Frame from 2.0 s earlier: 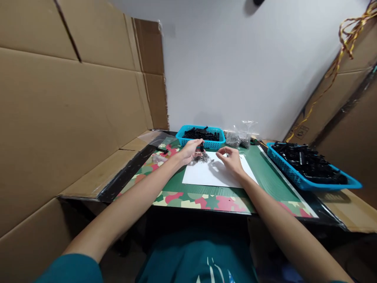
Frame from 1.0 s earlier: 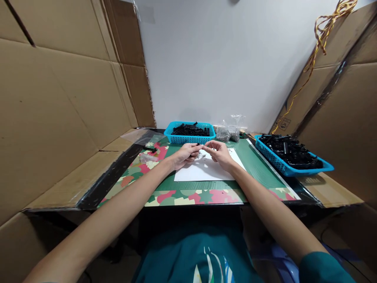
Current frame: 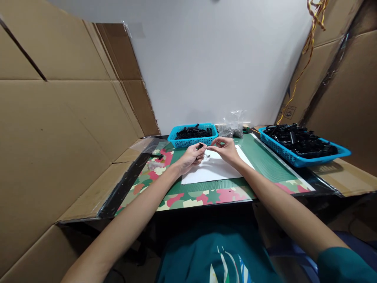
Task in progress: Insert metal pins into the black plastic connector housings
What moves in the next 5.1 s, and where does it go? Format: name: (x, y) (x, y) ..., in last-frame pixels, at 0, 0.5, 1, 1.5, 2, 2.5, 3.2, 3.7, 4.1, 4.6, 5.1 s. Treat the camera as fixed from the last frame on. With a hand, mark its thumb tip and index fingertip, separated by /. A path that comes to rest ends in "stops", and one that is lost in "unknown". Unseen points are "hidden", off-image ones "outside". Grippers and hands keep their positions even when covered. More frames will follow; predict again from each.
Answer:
black plastic connector housing: (200, 147) (196, 147) (195, 148) (198, 151) (200, 147) (202, 149) (204, 149) (206, 151) (204, 153) (203, 154) (213, 160)
left hand: (209, 145)/(205, 149) (207, 145)/(202, 150) (208, 145)/(202, 150) (202, 143)/(205, 145) (203, 141)/(206, 147) (203, 143)/(206, 151) (204, 146)/(205, 154) (206, 148)/(203, 158) (206, 147)/(203, 158) (203, 144)/(208, 151) (210, 161)/(206, 160)
right hand: (206, 146)/(212, 148) (206, 146)/(213, 151) (206, 148)/(207, 151) (206, 147)/(208, 150) (211, 149)/(210, 151) (210, 155)/(206, 157) (209, 157)/(206, 160) (209, 159)/(211, 165) (206, 157)/(204, 157) (205, 155)/(208, 156) (208, 155)/(213, 157)

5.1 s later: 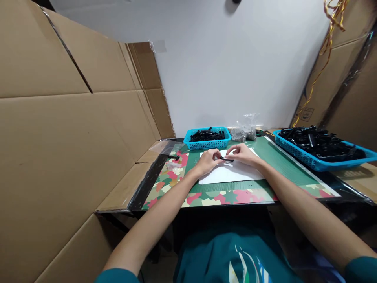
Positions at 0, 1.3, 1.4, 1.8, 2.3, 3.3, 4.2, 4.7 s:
black plastic connector housing: (228, 160) (229, 162) (229, 162) (227, 161) (215, 148) (228, 159) stops
left hand: (226, 160)/(222, 159) (230, 164)/(227, 166) (230, 164)/(227, 166) (231, 163)/(228, 163) (220, 147)/(216, 148) (228, 163)/(233, 159) (233, 164)/(234, 161) (233, 164)/(234, 162)
right hand: (224, 154)/(228, 157) (225, 143)/(230, 160) (225, 143)/(230, 160) (224, 143)/(229, 159) (256, 135)/(251, 149) (248, 157)/(250, 158) (236, 156)/(236, 158) (235, 156)/(235, 157)

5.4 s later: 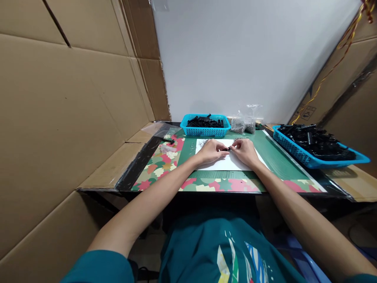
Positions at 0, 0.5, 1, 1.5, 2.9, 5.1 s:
black plastic connector housing: (226, 149) (224, 150) (231, 156) (233, 156) (232, 147) hidden
left hand: (229, 154)/(229, 151) (227, 154)/(229, 150) (232, 160)/(237, 156) (232, 161)/(239, 156) (231, 151)/(236, 146) (197, 125)/(192, 121)
right hand: (231, 147)/(231, 149) (235, 138)/(233, 149) (253, 129)/(242, 150) (248, 131)/(243, 151) (256, 129)/(248, 148) (238, 130)/(232, 151)

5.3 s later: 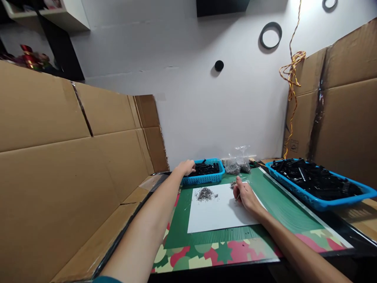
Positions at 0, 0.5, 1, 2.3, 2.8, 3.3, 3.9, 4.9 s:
black plastic connector housing: hidden (195, 161) (203, 183) (216, 188) (214, 189) (215, 192) (216, 187) (221, 190)
left hand: (195, 173)/(193, 171) (194, 155)/(193, 160) (205, 168)/(204, 176) (222, 190)/(219, 196) (223, 188)/(222, 194) (225, 192)/(222, 198) (214, 186)/(219, 183) (220, 190)/(224, 183)
right hand: (237, 177)/(235, 199) (228, 175)/(221, 191) (221, 200)/(222, 200) (221, 191)/(222, 192) (221, 190)/(223, 192) (223, 193)/(226, 195) (226, 202)/(227, 203) (223, 199)/(224, 202)

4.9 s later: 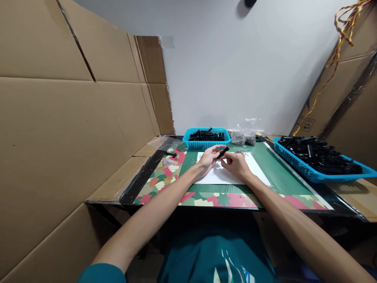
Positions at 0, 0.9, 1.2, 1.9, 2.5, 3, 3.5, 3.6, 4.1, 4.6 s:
black plastic connector housing: (223, 153) (223, 152) (223, 152) (224, 152) (223, 151) (217, 150) (206, 159) (210, 159) (211, 150) (202, 148)
left hand: (222, 153)/(226, 147) (222, 153)/(224, 144) (221, 153)/(224, 144) (222, 153)/(226, 143) (221, 152)/(223, 145) (215, 147)/(216, 143) (210, 150)/(212, 147) (210, 152)/(213, 147) (209, 151)/(208, 148) (212, 143)/(212, 144)

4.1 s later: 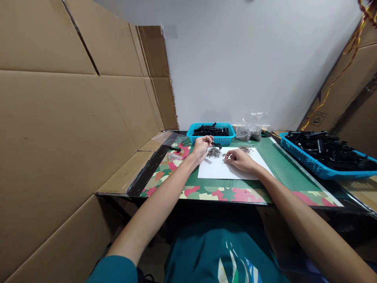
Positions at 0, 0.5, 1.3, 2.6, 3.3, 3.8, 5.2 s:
black plastic connector housing: (214, 145) (205, 142) (218, 142) (227, 143) (224, 145) (225, 145) (224, 141)
left hand: (212, 146)/(211, 143) (215, 137)/(216, 138) (219, 139)/(222, 143) (233, 146)/(230, 150) (233, 146)/(226, 148) (235, 145)/(229, 145) (234, 144)/(225, 147)
right hand: (225, 160)/(226, 161) (225, 161)/(226, 162) (229, 147)/(230, 150) (233, 144)/(245, 141) (228, 145)/(238, 147) (232, 143)/(243, 147) (228, 144)/(229, 147)

